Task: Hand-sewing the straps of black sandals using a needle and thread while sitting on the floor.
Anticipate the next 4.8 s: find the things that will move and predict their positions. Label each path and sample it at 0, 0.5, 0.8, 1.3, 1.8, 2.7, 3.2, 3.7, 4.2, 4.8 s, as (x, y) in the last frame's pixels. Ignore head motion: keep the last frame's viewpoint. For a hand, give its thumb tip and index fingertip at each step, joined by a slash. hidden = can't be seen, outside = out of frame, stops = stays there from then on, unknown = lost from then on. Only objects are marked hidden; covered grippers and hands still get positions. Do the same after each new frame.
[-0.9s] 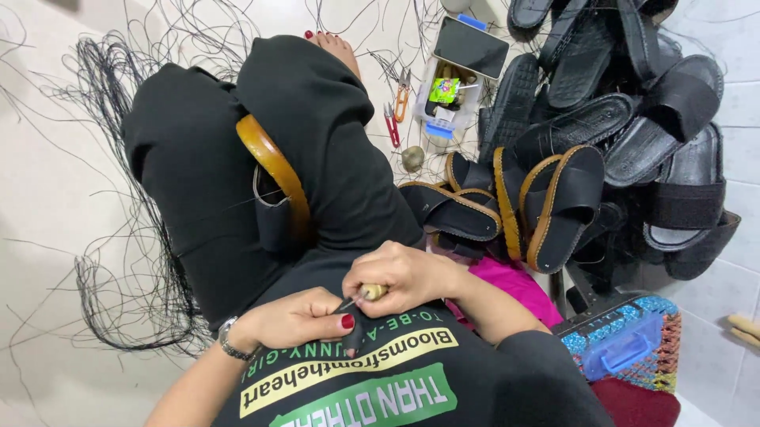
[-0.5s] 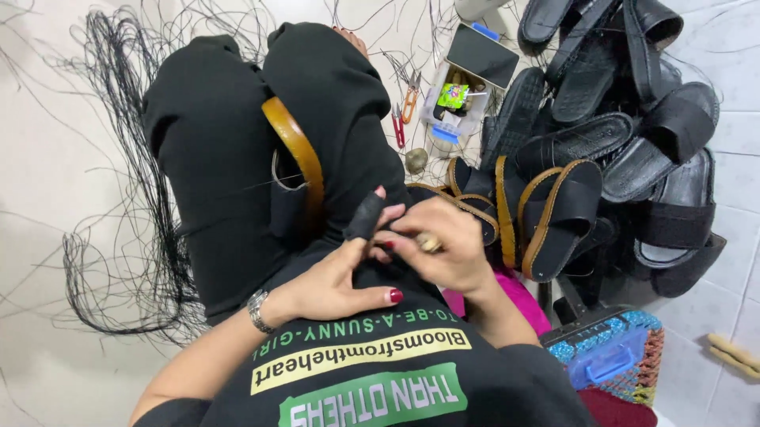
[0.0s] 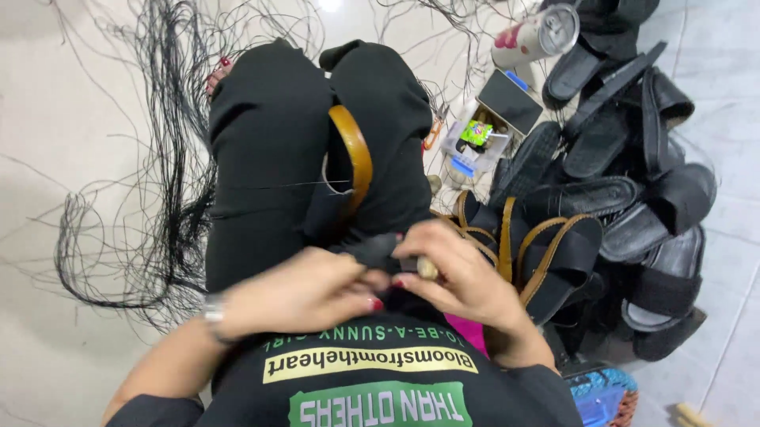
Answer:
wooden-handled sewing awl: (423, 267) (408, 203) (412, 200) (413, 202) (411, 197) (392, 194) (386, 195) (436, 231) (420, 211) (416, 219)
black sandal with tan sole: (342, 172) (347, 183) (347, 181) (354, 178) (351, 177) (332, 149) stops
black sewing thread: (306, 184) (332, 189) (332, 189) (332, 189) (332, 189) (329, 179) (337, 177) (373, 202) (367, 199) (346, 209)
left hand: (365, 301)/(370, 286) (344, 163)/(340, 145) (353, 157)/(333, 136) (368, 152)/(339, 129) (368, 156)/(336, 130) (300, 217)/(311, 191) (306, 204)/(324, 193) (324, 187)/(331, 183) (347, 189)/(332, 139) (304, 214)/(300, 209)
right hand: (405, 270)/(401, 245) (406, 213)/(376, 185) (412, 213)/(377, 178) (417, 219)/(385, 172) (412, 217)/(383, 183) (381, 202)/(374, 175) (376, 198)/(370, 179) (444, 238)/(410, 202) (378, 221)/(384, 222) (391, 215)/(376, 206)

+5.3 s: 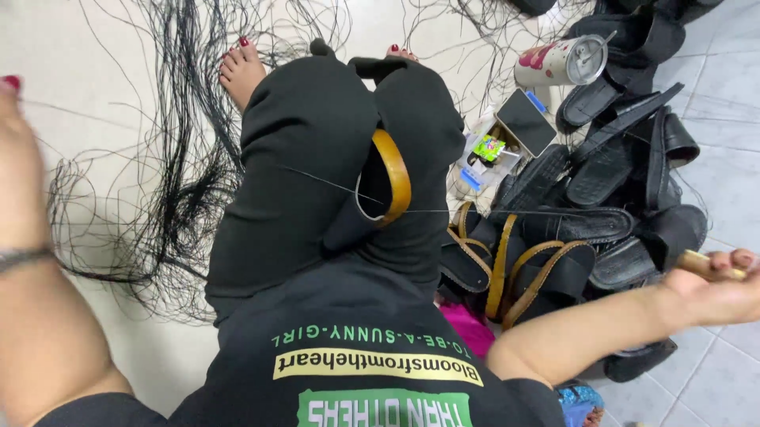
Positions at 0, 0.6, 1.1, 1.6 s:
wooden-handled sewing awl: (705, 266) (433, 242) (408, 313) (448, 230)
black sewing thread: (406, 211) (392, 218) (390, 232) hidden
right hand: outside (396, 229)/(397, 238) (385, 307)/(376, 303) (442, 242)/(417, 207)

